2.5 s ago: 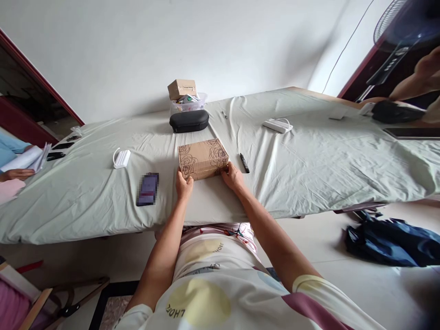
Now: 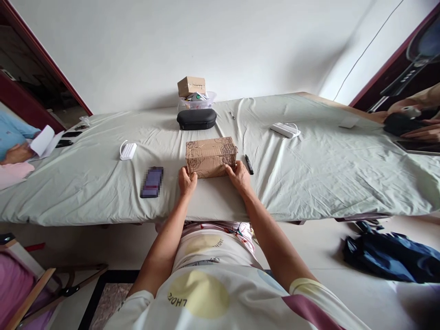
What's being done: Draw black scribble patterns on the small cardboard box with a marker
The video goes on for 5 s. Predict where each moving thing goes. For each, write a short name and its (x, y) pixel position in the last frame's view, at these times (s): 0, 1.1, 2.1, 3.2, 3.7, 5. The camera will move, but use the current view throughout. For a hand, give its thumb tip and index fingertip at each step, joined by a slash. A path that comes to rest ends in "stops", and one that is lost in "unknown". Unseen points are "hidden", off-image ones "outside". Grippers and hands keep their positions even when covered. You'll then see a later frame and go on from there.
left hand: (193, 173)/(190, 170) (191, 177)/(189, 170) (191, 177)/(189, 174) (204, 170)/(205, 156) (198, 160)/(199, 156) (199, 167)/(193, 157)
right hand: (225, 164)/(231, 165) (230, 161)/(233, 167) (229, 161)/(233, 167) (207, 168)/(207, 155) (226, 165)/(228, 150) (226, 167)/(229, 151)

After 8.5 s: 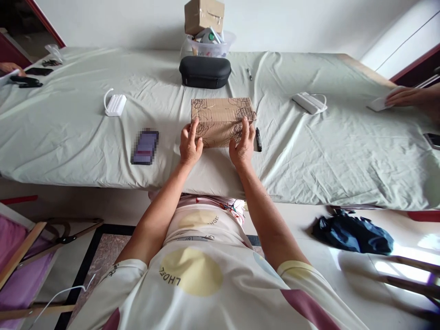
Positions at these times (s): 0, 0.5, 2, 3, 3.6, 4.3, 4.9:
left hand: (203, 134)/(196, 119) (220, 161)/(240, 156) outside (188, 147)/(192, 145) (187, 147)/(192, 144) (188, 146)/(188, 148) (187, 142)/(185, 143)

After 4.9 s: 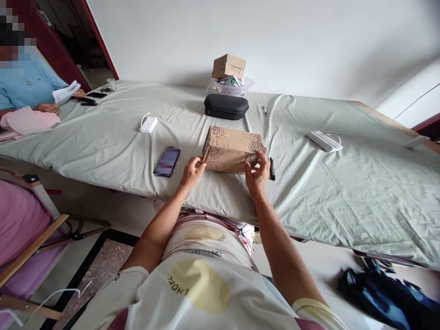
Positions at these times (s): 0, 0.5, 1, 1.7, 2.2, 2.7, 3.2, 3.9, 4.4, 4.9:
small cardboard box with black scribbles: (233, 150) (243, 138) (245, 139) (243, 140) (245, 137) (242, 137) (241, 137) (241, 147) stops
left hand: (204, 163)/(202, 163) (224, 141)/(226, 137) (232, 133)/(237, 132) (232, 134)/(237, 130) (228, 151)/(223, 133) (219, 161)/(218, 146) (216, 155)/(212, 145) (216, 156)/(216, 143) stops
right hand: (245, 163)/(255, 152) (253, 160)/(263, 159) (252, 160)/(255, 159) (244, 144)/(252, 128) unknown

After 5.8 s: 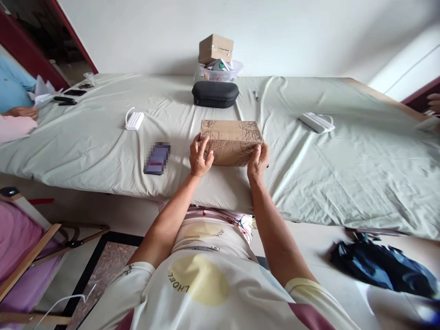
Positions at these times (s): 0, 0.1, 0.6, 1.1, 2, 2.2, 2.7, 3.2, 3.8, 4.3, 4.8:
left hand: (211, 151)/(207, 137) (211, 151)/(206, 137) (209, 150)/(204, 136) (209, 149)/(206, 136) (209, 148)/(206, 136) (209, 148)/(206, 136) (209, 149)/(204, 137) (234, 149)/(236, 136) (235, 96)/(232, 95) unknown
right hand: (259, 145)/(253, 150) (259, 144)/(253, 148) (258, 144)/(252, 147) (258, 144)/(252, 148) (257, 144)/(253, 147) (257, 144)/(253, 148) (258, 147)/(254, 146) (250, 146)/(256, 133) (238, 149)/(237, 141) unknown

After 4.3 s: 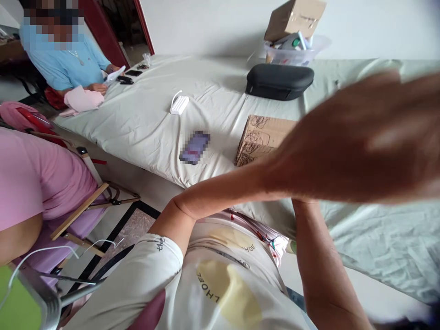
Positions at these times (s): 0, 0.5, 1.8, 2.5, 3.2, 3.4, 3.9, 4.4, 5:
small cardboard box with black scribbles: (276, 145) (276, 145) (276, 145) (276, 145) (286, 148) (286, 145) (276, 139) stops

